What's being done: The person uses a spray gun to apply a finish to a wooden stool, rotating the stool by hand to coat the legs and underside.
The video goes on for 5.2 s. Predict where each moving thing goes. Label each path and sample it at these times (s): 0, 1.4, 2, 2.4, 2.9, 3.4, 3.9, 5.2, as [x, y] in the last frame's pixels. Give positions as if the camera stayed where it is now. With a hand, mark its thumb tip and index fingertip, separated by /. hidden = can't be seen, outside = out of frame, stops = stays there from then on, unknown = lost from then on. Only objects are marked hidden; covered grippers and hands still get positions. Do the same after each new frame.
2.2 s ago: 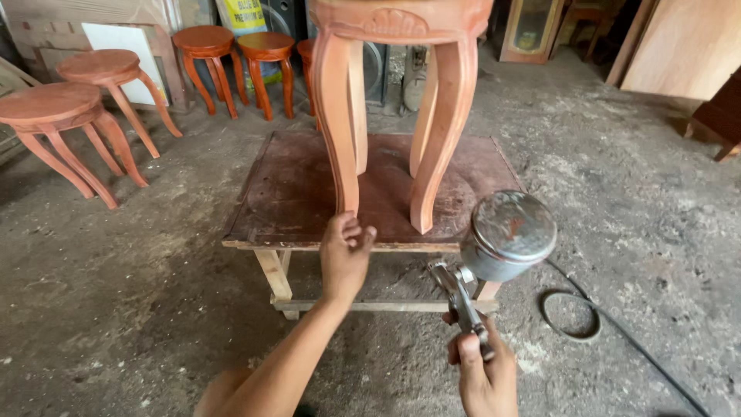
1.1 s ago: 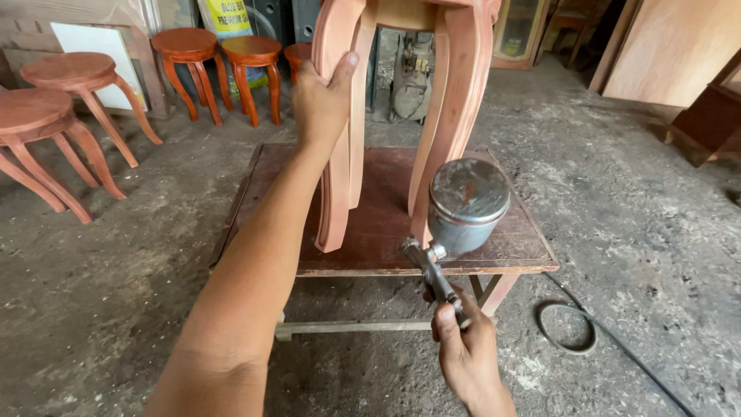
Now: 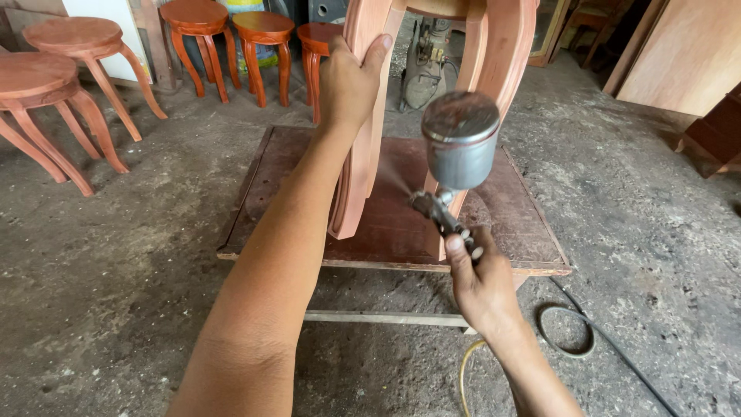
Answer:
carved round wooden stool: [419, 98] [422, 99] [425, 92] [424, 94] [421, 94] [421, 95] [422, 94] [460, 94]
metal spray gun with cup: [452, 180] [429, 220] [505, 86] [490, 96] [440, 193] [453, 170] [515, 62] [586, 287]
left hand: [387, 39]/[355, 56] [388, 41]/[354, 59] [388, 41]/[355, 59] [388, 41]/[353, 58] [386, 42]/[354, 59] [387, 42]/[352, 59] [386, 45]/[351, 60] [488, 172]/[439, 132]
right hand: [448, 240]/[455, 249] [432, 275]/[447, 281] [482, 162]/[483, 180] [465, 166]/[476, 185] [439, 248]/[454, 258] [446, 226]/[460, 242] [481, 136]/[485, 160] [550, 355]/[522, 342]

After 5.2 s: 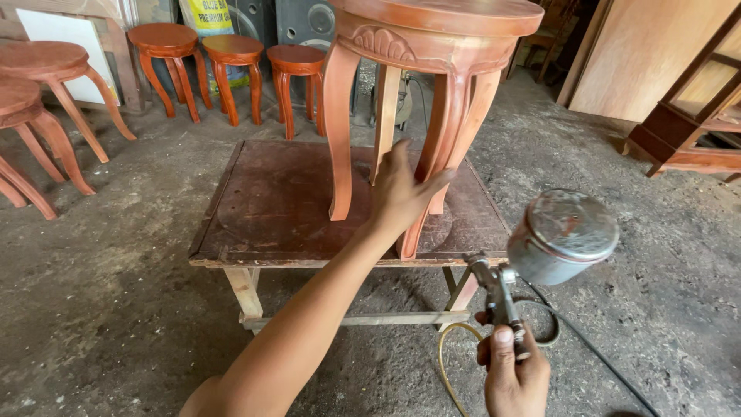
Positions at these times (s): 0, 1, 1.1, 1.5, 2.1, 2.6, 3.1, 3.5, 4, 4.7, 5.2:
carved round wooden stool: [419, 104] [405, 110] [407, 110] [401, 115] [375, 131] [382, 134] [383, 124] [387, 117] [385, 121] [386, 123] [391, 123]
metal spray gun with cup: [533, 264] [464, 264] [491, 268] [502, 269] [423, 245] [433, 248] [438, 186] [471, 117] [462, 140] [439, 214] [500, 109]
left hand: [446, 170]/[402, 137] [396, 240]/[371, 212] [429, 234]/[397, 199] [409, 193]/[397, 183] [387, 189]/[387, 186] [386, 187]/[382, 200] [386, 188]/[382, 196] [385, 194]/[383, 201] [387, 193]/[383, 200] [384, 194]/[383, 196] [388, 198]/[385, 199]
right hand: [505, 325]/[483, 319] [427, 325]/[422, 318] [456, 329]/[445, 323] [473, 328]/[474, 319] [411, 295]/[420, 287] [415, 298]/[424, 302] [419, 238]/[432, 247] [442, 181]/[451, 199] [438, 205]/[450, 221] [429, 266]/[446, 273] [468, 173]/[475, 192]

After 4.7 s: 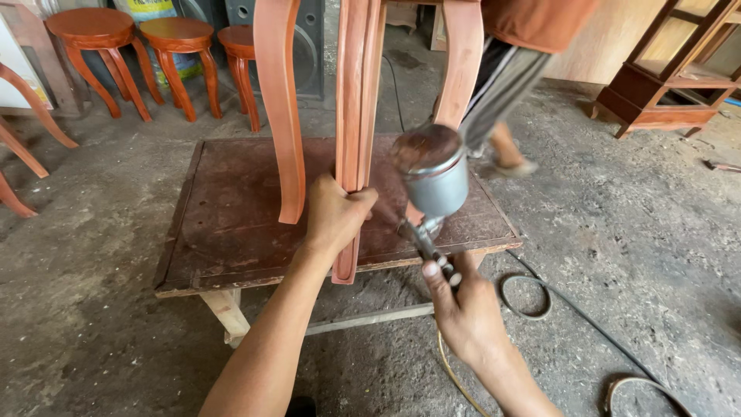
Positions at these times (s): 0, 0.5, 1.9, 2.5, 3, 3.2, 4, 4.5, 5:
carved round wooden stool: [361, 107] [367, 107] [369, 113] [362, 110] [351, 106] [352, 94] [373, 92] [362, 90] [374, 94]
metal spray gun with cup: [431, 206] [496, 82] [452, 181] [503, 87] [432, 233] [469, 247] [520, 275] [447, 273] [455, 259]
left hand: [367, 189]/[366, 191] [372, 194]/[369, 195] [368, 194]/[369, 197] [365, 195]/[362, 203] [351, 201]/[346, 194] [369, 201]/[356, 186] [450, 190]/[416, 163] [313, 191]/[286, 168] [327, 187]/[309, 188]
right hand: [426, 267]/[444, 270] [464, 161]/[471, 181] [442, 245]/[454, 257] [471, 168]/[479, 185] [431, 293]/[438, 284] [459, 309]/[457, 302] [506, 335]/[491, 333] [439, 342]/[438, 322] [447, 329]/[434, 320]

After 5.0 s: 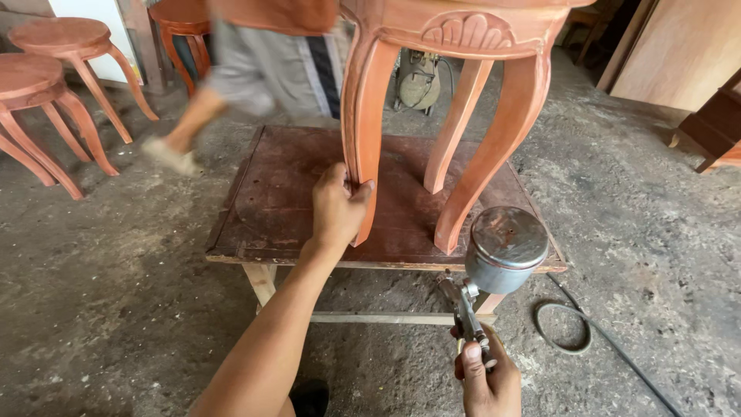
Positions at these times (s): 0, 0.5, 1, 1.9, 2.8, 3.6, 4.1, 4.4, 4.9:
carved round wooden stool: [431, 98] [442, 102] [442, 100] [444, 99] [452, 84] [454, 89] [458, 89] [456, 91] [451, 93]
metal spray gun with cup: [489, 272] [532, 225] [471, 227] [466, 203] [530, 92] [476, 201] [557, 83] [542, 115] [495, 201]
left hand: [372, 183]/[355, 182] [409, 182]/[387, 178] [409, 174]/[390, 174] [409, 168]/[390, 166] [408, 175]/[389, 167] [409, 177]/[388, 173] stops
right hand: [471, 339]/[458, 329] [497, 292]/[490, 291] [451, 281]/[467, 278] [441, 253]/[456, 264] [481, 165]/[497, 187] [452, 252]/[469, 270] [501, 164]/[516, 184] [492, 186]/[510, 203] [468, 258]/[484, 273]

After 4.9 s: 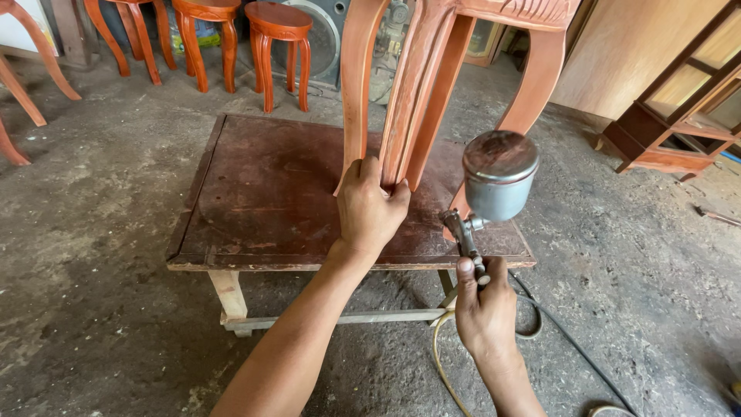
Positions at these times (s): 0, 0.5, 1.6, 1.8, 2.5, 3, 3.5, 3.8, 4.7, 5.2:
carved round wooden stool: [434, 93] [451, 109] outside stops
metal spray gun with cup: [486, 203] [507, 212] [351, 312] [318, 321] [340, 330] [382, 339] [427, 330] [442, 325] outside hidden
crumpled white plastic bag: hidden hidden outside outside outside [198, 368] [288, 363] [312, 360] hidden hidden
left hand: [401, 181]/[381, 179] [393, 189]/[373, 183] outside outside outside/[94, 415] [179, 338]/[167, 320] [276, 354]/[282, 320] [292, 337]/[303, 331] unknown
right hand: [463, 260]/[475, 273] [471, 274]/[481, 276] [363, 396]/[350, 377] [335, 407]/[326, 387] [339, 408]/[333, 390] [384, 414]/[375, 395] [425, 399]/[412, 382] [435, 394]/[420, 377] outside unknown

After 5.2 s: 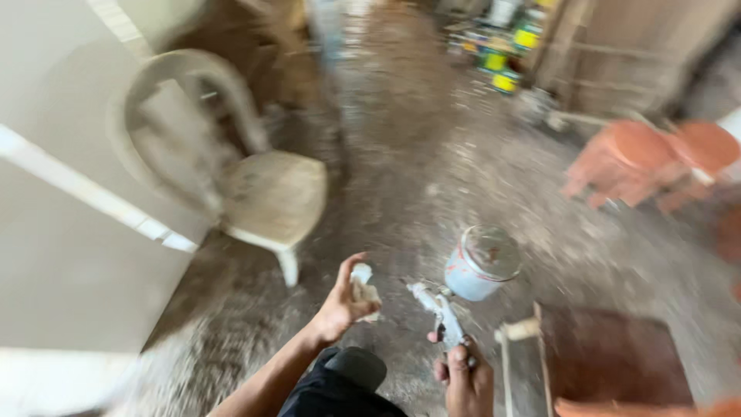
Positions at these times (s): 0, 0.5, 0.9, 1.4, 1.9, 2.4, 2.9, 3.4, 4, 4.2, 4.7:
metal spray gun with cup: [463, 284] [234, 275] [81, 322] [6, 343] [124, 310] outside outside outside outside outside outside
crumpled white plastic bag: [365, 292] [174, 367] outside outside hidden hidden hidden hidden hidden hidden hidden
left hand: [367, 304]/[363, 260] [188, 350]/[193, 350] outside outside outside [177, 404]/[201, 369] outside outside outside outside outside
right hand: [459, 345]/[438, 333] [257, 339]/[251, 335] [110, 370]/[124, 370] outside [90, 373]/[111, 361] outside outside outside outside outside outside

